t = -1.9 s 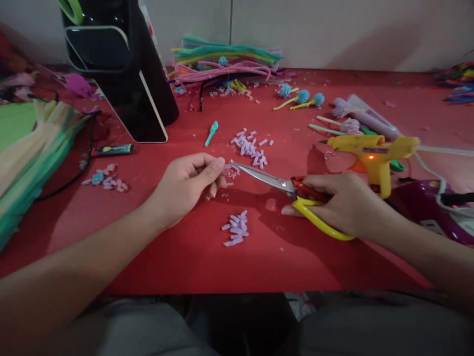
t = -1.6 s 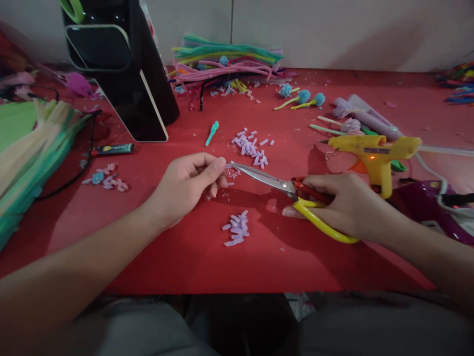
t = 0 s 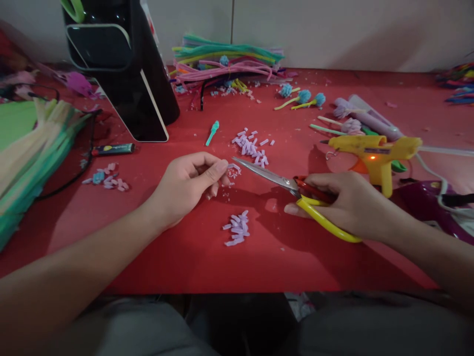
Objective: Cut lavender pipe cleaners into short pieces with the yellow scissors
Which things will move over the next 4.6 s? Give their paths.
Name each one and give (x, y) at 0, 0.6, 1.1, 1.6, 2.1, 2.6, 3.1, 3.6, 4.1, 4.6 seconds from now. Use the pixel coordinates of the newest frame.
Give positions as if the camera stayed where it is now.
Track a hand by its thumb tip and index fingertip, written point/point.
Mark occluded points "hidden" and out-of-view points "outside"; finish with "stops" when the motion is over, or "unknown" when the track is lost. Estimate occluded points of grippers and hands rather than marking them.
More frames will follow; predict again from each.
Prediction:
short lavender pipe cleaner piece: (230, 166) (230, 166) (229, 166) (230, 167) (230, 166) (230, 167) (230, 166) (230, 166) (231, 166) (231, 185)
left hand: (182, 157)/(178, 172) (182, 157)/(177, 171) (181, 157)/(178, 172) (180, 156)/(177, 171) (181, 156)/(178, 170) (180, 155)/(177, 170) (181, 156)/(179, 169) (181, 157)/(179, 168) (181, 158)/(178, 171) (182, 174)/(172, 187)

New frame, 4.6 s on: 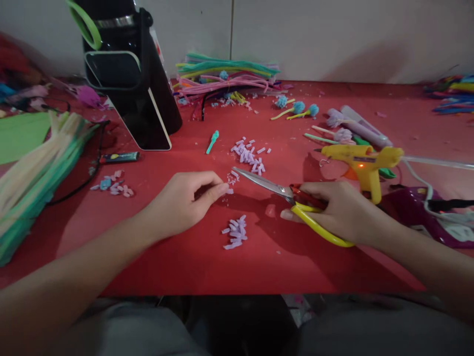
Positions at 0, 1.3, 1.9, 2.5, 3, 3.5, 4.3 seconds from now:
yellow and red handled scissors: (287, 193) (302, 188) (300, 190) (288, 192) stops
short lavender pipe cleaner piece: (229, 191) (222, 222) stops
short lavender pipe cleaner piece: hidden (242, 175) (229, 166) (225, 173) stops
left hand: (181, 180)/(172, 193) (182, 164)/(181, 165) (173, 157)/(166, 155) (175, 159)/(171, 174) (176, 162)/(177, 180) (178, 162)/(175, 183) (177, 161)/(174, 183)

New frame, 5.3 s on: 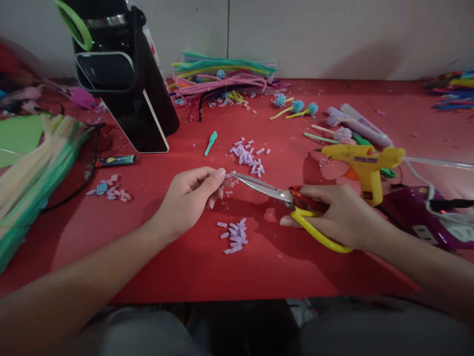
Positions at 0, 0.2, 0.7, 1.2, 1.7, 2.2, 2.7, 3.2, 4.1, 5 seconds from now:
left hand: (176, 164)/(174, 189) (177, 165)/(175, 189) (177, 167)/(177, 184) (178, 168)/(180, 185) (177, 169)/(180, 183) (176, 169)/(181, 182) (177, 169)/(179, 182) (178, 170)/(179, 179) (174, 167)/(174, 178) (179, 172)/(174, 180)

